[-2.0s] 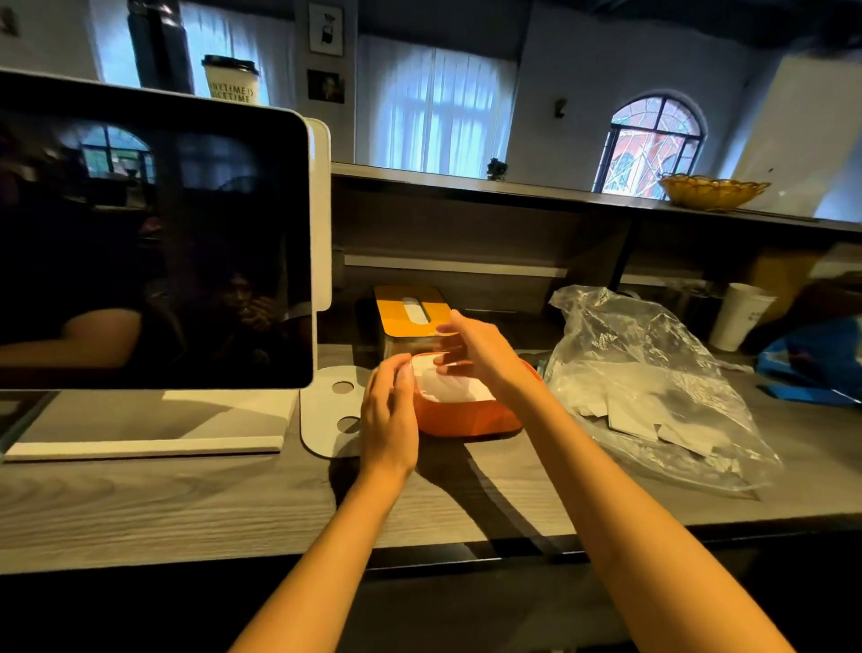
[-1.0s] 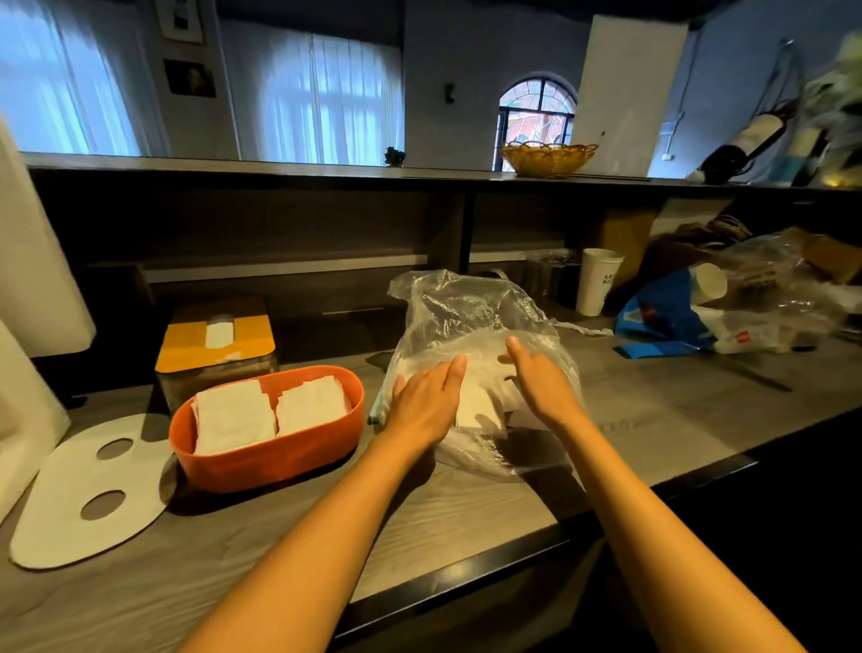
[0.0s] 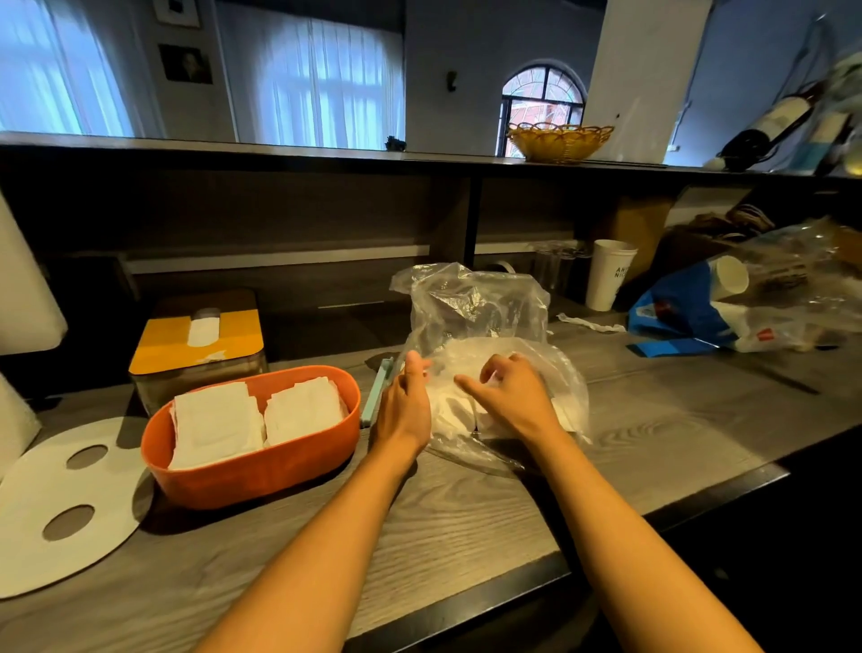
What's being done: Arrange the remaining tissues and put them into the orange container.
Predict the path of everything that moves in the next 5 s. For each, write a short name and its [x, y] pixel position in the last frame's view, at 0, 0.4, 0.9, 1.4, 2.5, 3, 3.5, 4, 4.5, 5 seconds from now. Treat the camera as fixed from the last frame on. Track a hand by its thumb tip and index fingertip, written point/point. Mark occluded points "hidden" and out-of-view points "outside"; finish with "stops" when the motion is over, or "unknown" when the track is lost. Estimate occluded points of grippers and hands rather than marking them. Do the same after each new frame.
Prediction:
clear plastic bag: [488, 361] [484, 362] [478, 362] [477, 374] [464, 378] stops
large bunch of white tissues: [469, 386] [467, 386] [483, 375] [476, 342] [465, 397] [477, 405] [456, 425] [451, 423] [448, 418] [453, 414]
left hand: [408, 346]/[439, 358] [404, 342]/[439, 352] [423, 347]/[450, 352] [403, 339]/[432, 359] [426, 386]/[432, 377] [421, 368]/[448, 386] [432, 385]/[455, 388] [434, 399]/[452, 393] [436, 395]/[455, 394] [401, 370]/[453, 382]
right hand: [457, 377]/[481, 383] [454, 396]/[472, 368] [497, 360]/[491, 358] [490, 310]/[468, 313] [474, 362]/[473, 372] [487, 361]/[476, 367] [456, 361]/[456, 371] [442, 370]/[463, 329] [455, 352]/[451, 355] [468, 309]/[466, 269]

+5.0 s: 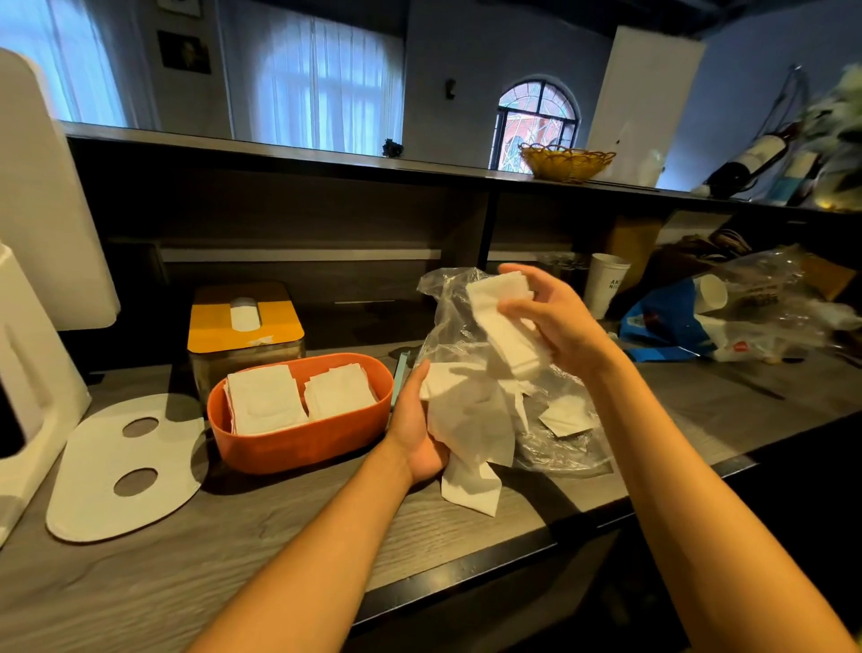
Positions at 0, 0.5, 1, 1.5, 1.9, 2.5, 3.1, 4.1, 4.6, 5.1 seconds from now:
large bunch of white tissues: [474, 401] [475, 418] [475, 404] [470, 383] [475, 392] [483, 389] [476, 398] [455, 376] [463, 379] [472, 387]
left hand: [431, 360]/[474, 374] [409, 356]/[473, 369] [466, 387]/[474, 382] [441, 365]/[450, 351] [456, 382]/[461, 366] [440, 371]/[464, 371] [468, 401]/[473, 382] [431, 361]/[457, 360] [435, 370]/[442, 369] [420, 362]/[449, 361]
right hand: [497, 309]/[495, 273] [445, 375]/[432, 339] [514, 299]/[511, 300] [516, 389]/[510, 389] [497, 362]/[496, 366] [539, 300]/[533, 298] [539, 305]/[536, 329] [477, 404]/[471, 408] [508, 381]/[502, 397] [487, 315]/[487, 323]

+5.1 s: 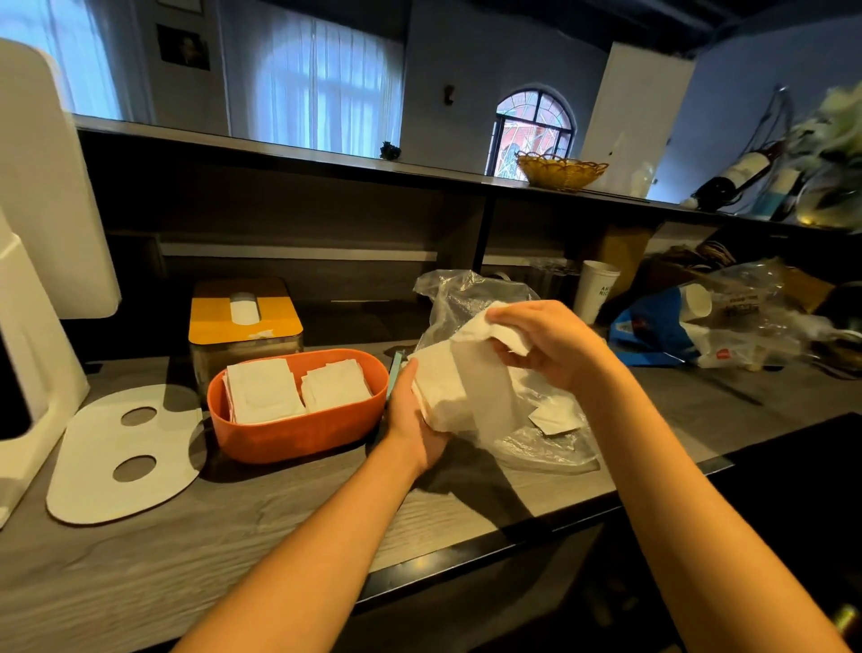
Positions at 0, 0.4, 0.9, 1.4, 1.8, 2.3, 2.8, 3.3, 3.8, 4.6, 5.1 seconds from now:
large bunch of white tissues: [465, 384] [476, 396] [479, 396] [474, 389] [473, 395] [471, 388] [467, 395] [467, 383] [467, 381] [458, 390] [492, 373]
left hand: [416, 359]/[443, 359] [473, 400]/[469, 378] [475, 399]/[476, 376] [462, 393]/[475, 380] [444, 365]/[479, 368] [430, 362]/[470, 364] [465, 387]/[463, 373] [456, 381]/[454, 364] [421, 364]/[455, 361] [443, 371]/[447, 363] [446, 361]/[452, 352]
right hand: [482, 314]/[481, 322] [495, 294]/[475, 327] [479, 354]/[472, 347] [519, 296]/[513, 291] [468, 338]/[460, 337] [499, 310]/[496, 308] [488, 347]/[476, 335] [497, 361]/[507, 389] [496, 340]/[485, 338] [479, 361]/[467, 369] [512, 368]/[514, 363]

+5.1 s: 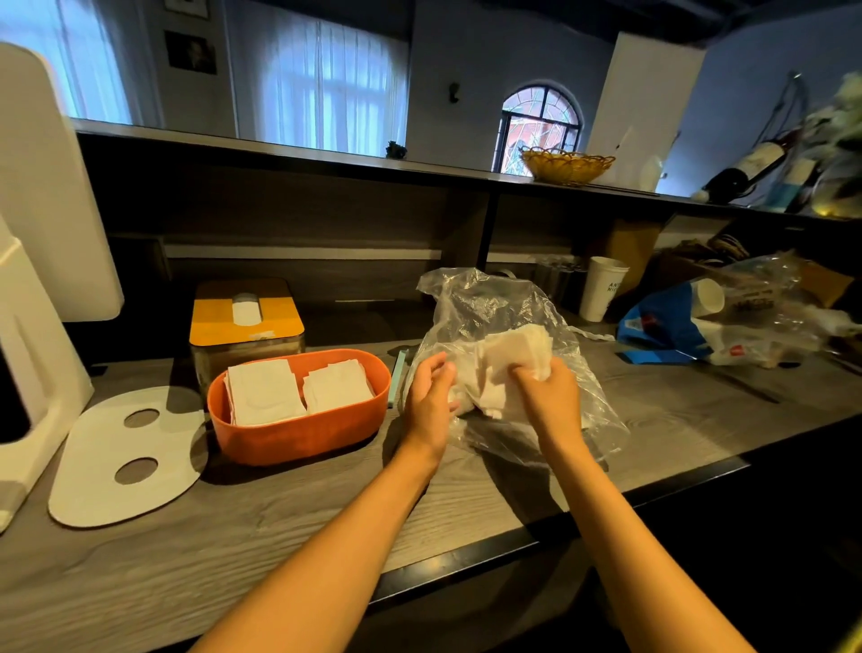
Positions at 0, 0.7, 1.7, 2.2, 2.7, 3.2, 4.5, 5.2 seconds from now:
large bunch of white tissues: [496, 373] [467, 386] [472, 387] [470, 395] [472, 380] [475, 381] [470, 426] [371, 463]
left hand: [448, 361]/[454, 352] [459, 381]/[463, 370] [440, 363]/[477, 365] [438, 361]/[482, 367] [461, 382]/[462, 358] [456, 379]/[462, 362] [470, 425]/[475, 388] [354, 434]/[333, 406]
right hand: [516, 367]/[518, 362] [504, 349]/[491, 334] [486, 362]/[476, 362] [466, 385]/[477, 375] [501, 362]/[493, 354] [519, 354]/[510, 350] [477, 407]/[487, 375] [390, 421]/[403, 404]

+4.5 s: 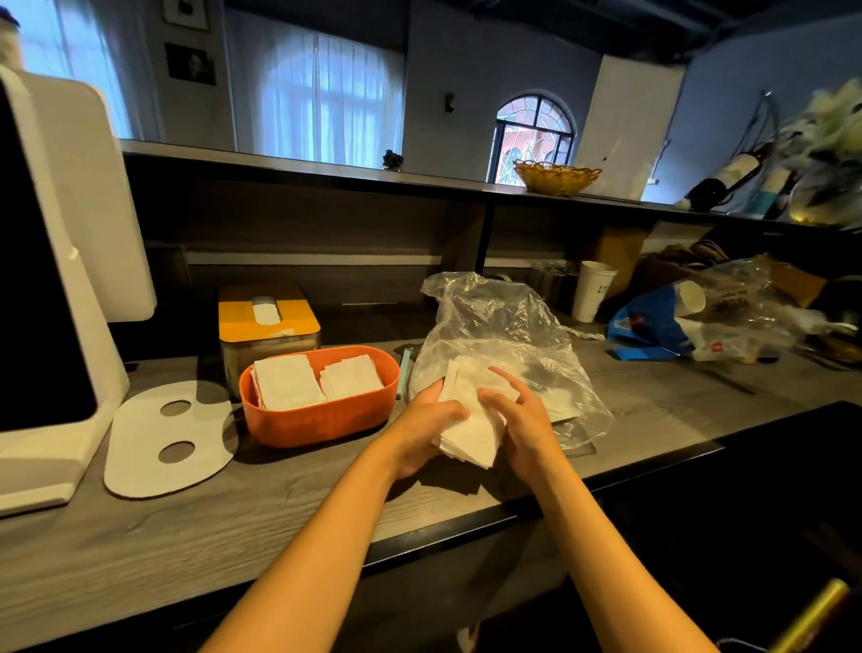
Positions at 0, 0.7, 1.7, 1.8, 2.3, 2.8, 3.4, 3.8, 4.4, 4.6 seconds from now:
large bunch of white tissues: [473, 411] [387, 442] [384, 455] [383, 459] [383, 468] [378, 466] [351, 352] [342, 368] [348, 373] [348, 373]
left hand: [473, 409]/[477, 377] [371, 417]/[351, 393] [347, 408]/[355, 413] [355, 412]/[361, 415] [357, 416]/[371, 434] [379, 434]/[374, 425] [315, 331]/[319, 331] [282, 318]/[285, 339] [293, 313]/[311, 335] [361, 317]/[380, 330]
right hand: [478, 395]/[487, 367] [402, 406]/[412, 392] [408, 407]/[400, 405] [403, 416]/[396, 407] [400, 413]/[390, 432] [416, 394]/[394, 416] [370, 341]/[371, 320] [345, 358]/[355, 341] [336, 313]/[339, 338] [425, 310]/[403, 317]

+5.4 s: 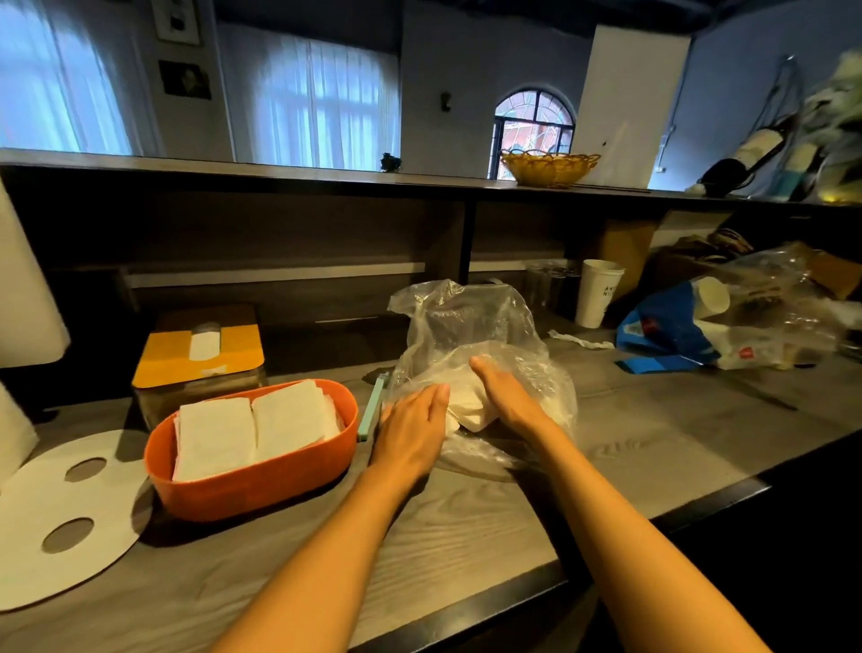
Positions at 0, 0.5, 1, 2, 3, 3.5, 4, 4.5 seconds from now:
clear plastic bag: [478, 370] [463, 376] [477, 376] [501, 383] stops
small bunch of white tissues: [467, 401] [449, 404] [444, 413] [425, 389] [420, 397] [431, 393] [430, 394] [434, 409]
left hand: [440, 385]/[444, 385] [407, 365]/[409, 349] [401, 364]/[421, 357] [431, 382]/[436, 381] [413, 393]/[422, 386] [403, 379]/[419, 382] [421, 402]/[414, 388] [423, 401]/[430, 393]
right hand: [467, 357]/[464, 365] [457, 413]/[458, 389] [434, 425]/[447, 405] [434, 382]/[429, 387] [444, 389]/[444, 379] [467, 361]/[451, 360] [480, 364]/[464, 365] [461, 369]/[457, 357]

